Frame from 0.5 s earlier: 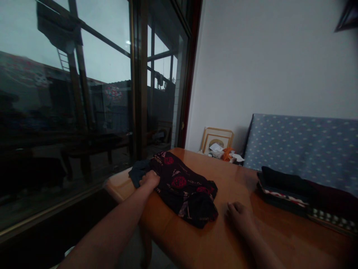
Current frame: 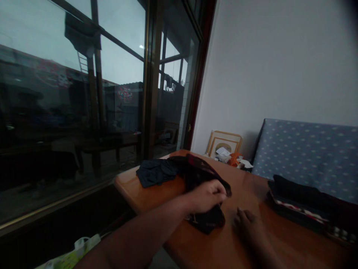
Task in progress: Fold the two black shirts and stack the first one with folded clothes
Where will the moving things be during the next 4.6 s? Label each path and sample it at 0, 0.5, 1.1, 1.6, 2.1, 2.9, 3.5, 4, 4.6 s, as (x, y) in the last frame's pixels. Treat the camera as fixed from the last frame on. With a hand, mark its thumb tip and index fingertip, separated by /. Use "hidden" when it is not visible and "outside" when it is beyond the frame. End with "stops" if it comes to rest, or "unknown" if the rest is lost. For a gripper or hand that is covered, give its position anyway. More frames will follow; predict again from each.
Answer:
black shirt with red rose print: (200, 183) (221, 215) (222, 215) (220, 214) (220, 215) (221, 213) (221, 210) (212, 206) (210, 207)
left hand: (221, 194)/(221, 193) (178, 175)/(176, 171) (155, 172)/(151, 176) (174, 175)/(170, 161) unknown

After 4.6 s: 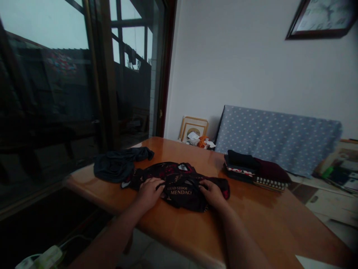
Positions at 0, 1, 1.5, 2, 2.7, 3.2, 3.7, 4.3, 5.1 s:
black shirt with red rose print: (180, 186) (182, 183) (169, 226) (169, 222) (169, 223) (164, 226) (163, 235) (203, 244) (205, 248)
left hand: (164, 186)/(165, 183) (141, 154)/(145, 151) (133, 217)/(133, 218) (143, 219)/(143, 219) (133, 184)/(136, 181) (126, 187)/(122, 179) (167, 219)/(178, 210) (166, 200)/(167, 192) (180, 192)/(185, 188)
right hand: (200, 187)/(200, 185) (240, 177)/(233, 177) (210, 244)/(215, 256) (196, 245)/(197, 246) (201, 224)/(202, 213) (205, 217)/(203, 218) (209, 237)/(208, 238) (296, 240)/(290, 236) (257, 234)/(250, 231)

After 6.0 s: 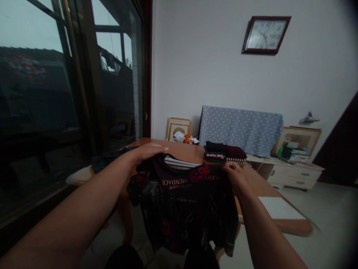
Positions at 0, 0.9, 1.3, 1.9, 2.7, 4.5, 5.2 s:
black shirt with red rose print: (183, 203) (176, 203) (177, 210) (188, 199) (181, 212) (167, 166) (164, 167)
left hand: (166, 155)/(165, 156) (166, 134)/(165, 133) (177, 146)/(177, 145) (165, 189)/(168, 189) (178, 190)/(180, 187) (123, 110)/(124, 102) (139, 180)/(149, 167)
right hand: (222, 168)/(226, 168) (211, 155)/(209, 154) (188, 155)/(187, 155) (203, 144)/(205, 146) (188, 158)/(189, 158) (215, 116)/(214, 109) (186, 169)/(182, 157)

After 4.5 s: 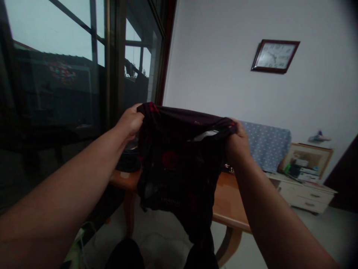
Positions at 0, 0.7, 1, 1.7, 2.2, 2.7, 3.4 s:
black shirt with red rose print: (182, 164) (178, 165) (173, 158) (177, 167) (177, 167) (177, 173) (179, 171)
left hand: (151, 116)/(152, 109) (156, 174)/(167, 163) (166, 130)/(166, 118) (153, 166)/(151, 164) (150, 166)/(149, 167) (144, 171)/(140, 170) (139, 172)/(141, 172)
right hand: (226, 127)/(225, 121) (196, 170)/(194, 159) (198, 138)/(203, 128) (193, 173)/(195, 177) (196, 182)/(196, 184) (218, 185)/(219, 190) (224, 187)/(223, 189)

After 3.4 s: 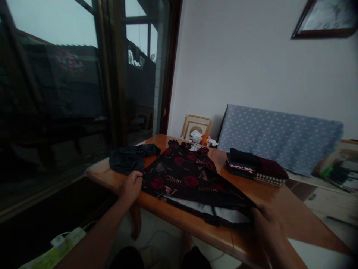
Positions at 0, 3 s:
plain dark gray-black shirt: (130, 158) (114, 160)
left hand: (139, 178)/(141, 176) (129, 163)/(132, 154)
right hand: (251, 208)/(248, 209) (225, 195)/(225, 195)

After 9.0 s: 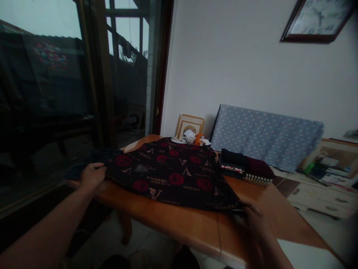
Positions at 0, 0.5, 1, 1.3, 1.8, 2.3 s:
black shirt with red rose print: (173, 172) (173, 182) (175, 188) (176, 185) (173, 183) (172, 183)
right hand: (243, 208)/(240, 202) (266, 234)/(260, 225) (274, 238)/(271, 232) (287, 236)/(283, 228) (271, 245)/(268, 238) (267, 240)/(266, 238)

